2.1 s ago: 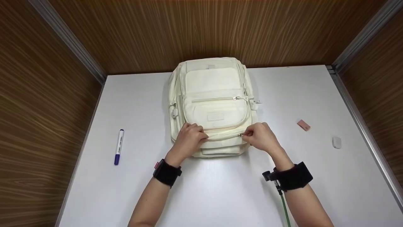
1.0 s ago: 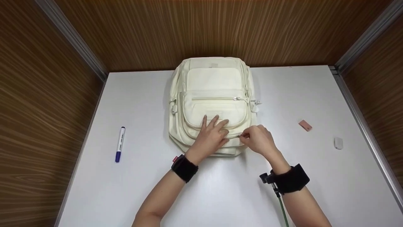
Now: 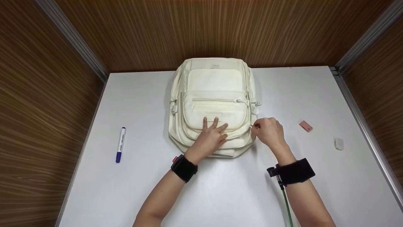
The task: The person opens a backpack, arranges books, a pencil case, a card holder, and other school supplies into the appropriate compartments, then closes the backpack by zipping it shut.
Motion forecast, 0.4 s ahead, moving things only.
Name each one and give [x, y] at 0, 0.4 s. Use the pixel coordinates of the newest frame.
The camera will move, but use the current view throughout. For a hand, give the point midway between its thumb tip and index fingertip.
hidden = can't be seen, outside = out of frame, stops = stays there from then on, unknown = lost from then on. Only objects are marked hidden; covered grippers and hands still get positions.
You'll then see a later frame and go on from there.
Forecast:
right hand: [257, 126] [259, 118]

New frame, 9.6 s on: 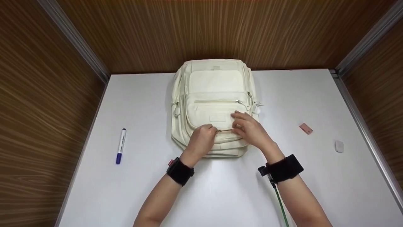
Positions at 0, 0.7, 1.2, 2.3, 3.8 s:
left hand: [220, 130] [209, 131] [198, 129] [187, 118] [186, 97]

